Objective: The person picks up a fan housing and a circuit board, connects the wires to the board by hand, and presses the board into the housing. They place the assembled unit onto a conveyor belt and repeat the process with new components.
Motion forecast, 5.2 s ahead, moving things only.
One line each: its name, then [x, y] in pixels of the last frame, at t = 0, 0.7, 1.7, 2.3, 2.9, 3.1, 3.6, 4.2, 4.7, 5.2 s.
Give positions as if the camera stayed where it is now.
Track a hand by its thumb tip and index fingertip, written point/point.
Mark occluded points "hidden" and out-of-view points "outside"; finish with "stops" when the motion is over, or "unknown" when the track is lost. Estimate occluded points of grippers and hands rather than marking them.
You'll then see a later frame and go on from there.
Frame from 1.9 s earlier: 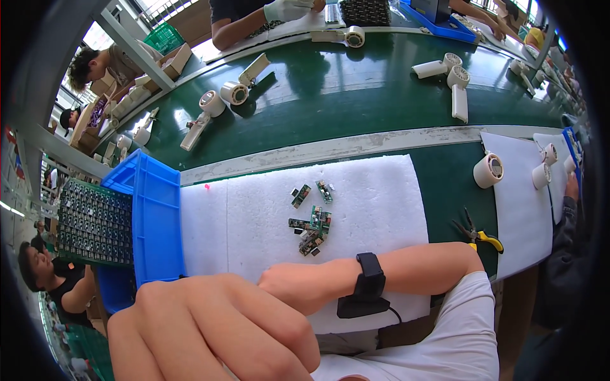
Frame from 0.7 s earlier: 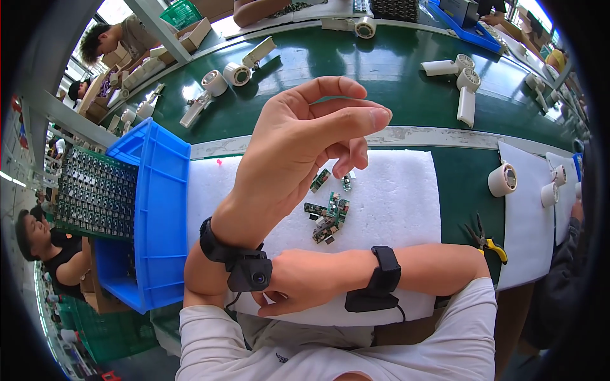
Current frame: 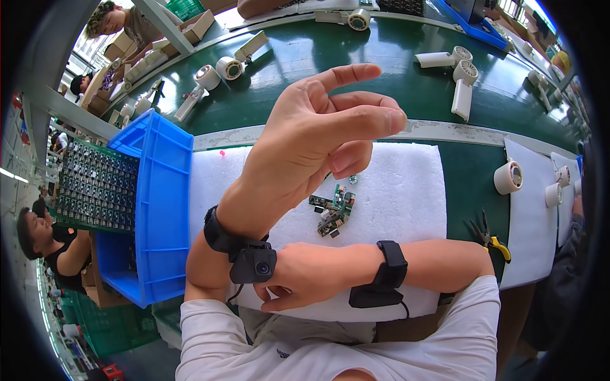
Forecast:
cream handheld fan housing: [346, 18] [346, 18] [309, 22] [248, 101] [262, 233] [261, 234] [267, 236] [270, 236] stops
small green circuit board: [326, 171] [326, 171] [326, 171] [326, 171] [326, 171] [326, 171] [326, 171] [326, 171] [330, 170] [232, 250]
left hand: [393, 119]/[368, 74] [383, 101]/[386, 76] [292, 23]/[290, 21] [235, 104]/[225, 113] [259, 264]/[243, 268] [249, 262]/[236, 265] [255, 287]/[244, 281] [325, 185]/[319, 157] [326, 172]/[327, 157] [235, 256]/[223, 239]
right hand: [271, 310]/[278, 299] [267, 308]/[274, 298] [254, 296]/[249, 292] [252, 291]/[259, 283] [261, 256]/[259, 251] [265, 255]/[258, 249] [267, 261]/[268, 254] [273, 268]/[287, 265] [270, 265]/[287, 262] [270, 260]/[269, 254]

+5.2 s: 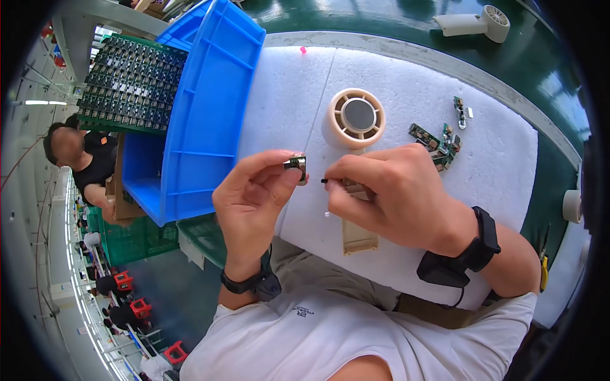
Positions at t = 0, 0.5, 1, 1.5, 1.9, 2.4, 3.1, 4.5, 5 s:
cream handheld fan housing: [357, 157] [355, 158] [350, 161] [353, 166] [351, 159] [342, 163] [342, 163] [342, 163] [348, 110]
small green circuit board: [296, 167] [316, 181] [310, 185] [313, 190] [314, 182] [299, 180] [305, 184] [300, 179] [328, 116]
left hand: [298, 176]/[287, 150] [311, 190]/[313, 168] [303, 194]/[308, 175] [310, 199]/[314, 182] [311, 193]/[314, 178] [304, 188]/[306, 165] [312, 190]/[313, 168] [311, 188]/[313, 171] [341, 131]/[325, 74]
right hand: [341, 191]/[341, 183] [344, 191]/[340, 183] [340, 194]/[333, 185] [344, 194]/[338, 187] [343, 187]/[336, 178] [337, 202]/[326, 191] [348, 183]/[342, 179] [330, 185]/[330, 178] [316, 206]/[327, 204]

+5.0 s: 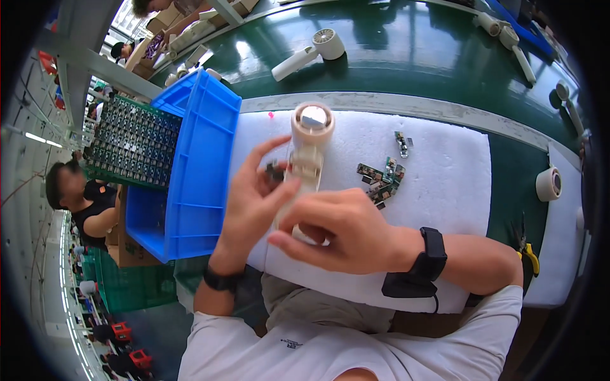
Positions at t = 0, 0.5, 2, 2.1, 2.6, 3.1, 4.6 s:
cream handheld fan housing: [306, 162] [250, 64] stops
cream handheld fan housing: [309, 54] [309, 54] [312, 187] [317, 183] [315, 200] [314, 232] [300, 213]
small green circuit board: [275, 171] [294, 53] stops
small green circuit board: [369, 172] [369, 172] [369, 172] [369, 172] [369, 172] hidden [246, 208]
left hand: [304, 179]/[289, 134] [347, 33]/[335, 25] [285, 206]/[278, 198] [290, 206]/[283, 196] [286, 217]/[275, 217] [369, 162]/[377, 145] [256, 220]/[259, 206]
right hand: [282, 236]/[292, 235] [271, 234]/[281, 245] [293, 256]/[304, 251] [295, 232]/[305, 227] [299, 221]/[297, 211] [305, 225]/[304, 215] [306, 221]/[298, 212]

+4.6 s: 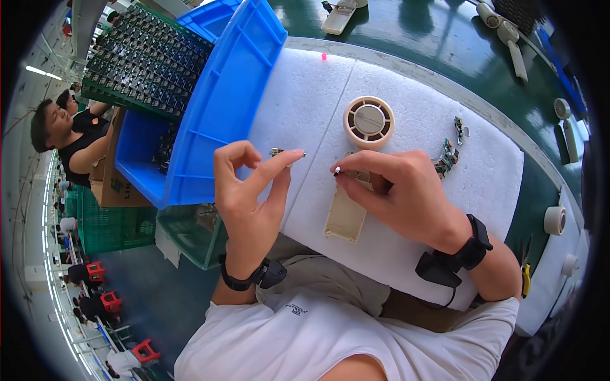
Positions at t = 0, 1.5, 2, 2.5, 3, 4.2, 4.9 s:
small green circuit board: [279, 153] [327, 170] [337, 175] [340, 181] [340, 182] [332, 169] [333, 168]
left hand: [284, 170]/[295, 154] [321, 183]/[328, 156] [330, 188]/[339, 162] [332, 190]/[349, 171] [334, 193]/[349, 172] [328, 182]/[335, 154] [328, 181]/[333, 154]
right hand: [349, 182]/[342, 170] [353, 177]/[353, 165] [358, 183]/[361, 175] [354, 188]/[364, 178] [355, 187]/[364, 178] [354, 184]/[350, 171] [358, 175]/[352, 166]

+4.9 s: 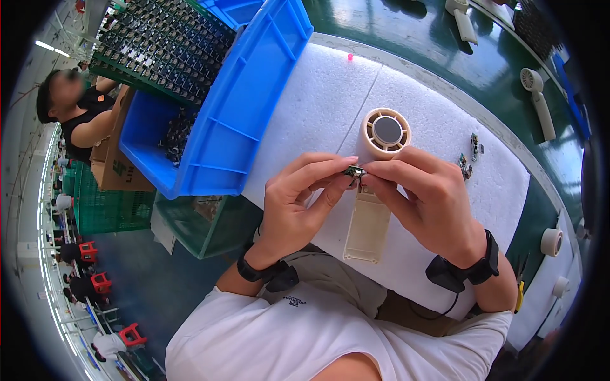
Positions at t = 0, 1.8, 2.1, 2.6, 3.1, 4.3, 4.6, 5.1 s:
cream handheld fan housing: [376, 183] [394, 176] [420, 34] [388, 2] stops
cream handheld fan housing: [462, 18] [462, 18] [462, 18] [445, 5] [527, 72] [386, 221] [385, 221] [391, 180]
small green circuit board: [354, 172] [349, 175] [376, 19] hidden hidden hidden hidden hidden
small green circuit board: [459, 168] [459, 168] [459, 168] [459, 168] [459, 168] [459, 168] [459, 168] [362, 122]
left hand: [345, 184]/[354, 158] [358, 202]/[343, 137] [397, 32]/[381, 18] [425, 16]/outside [382, 29]/[395, 52] [445, 175]/[449, 149] [452, 176]/[461, 150] [366, 141]/[371, 102]
right hand: [376, 182]/[372, 172] [370, 182]/[376, 154] [385, 174]/[396, 157] [333, 211]/[335, 204] [345, 225]/[352, 219] [353, 204]/[345, 185] [359, 201]/[355, 190] [359, 198]/[362, 190]

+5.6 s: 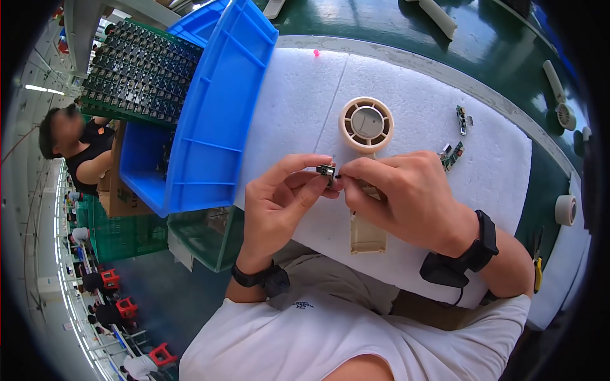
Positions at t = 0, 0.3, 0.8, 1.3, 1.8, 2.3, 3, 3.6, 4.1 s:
small green circuit board: [327, 173] [332, 176] [325, 181] [324, 187] [325, 172] [325, 169] [329, 170] [331, 174] [345, 166]
left hand: [322, 185]/[326, 157] [324, 186]/[332, 162] [317, 191]/[322, 167] [318, 197]/[323, 174] [321, 186]/[325, 162] [318, 179]/[320, 153] [322, 184]/[323, 159] [327, 188]/[328, 166] [336, 181]/[336, 161]
right hand: [357, 185]/[353, 177] [358, 187]/[355, 179] [350, 190]/[345, 183] [348, 194]/[341, 183] [348, 181]/[341, 170] [347, 205]/[336, 197] [357, 178]/[343, 164] [356, 179]/[346, 152] [357, 175]/[375, 142]

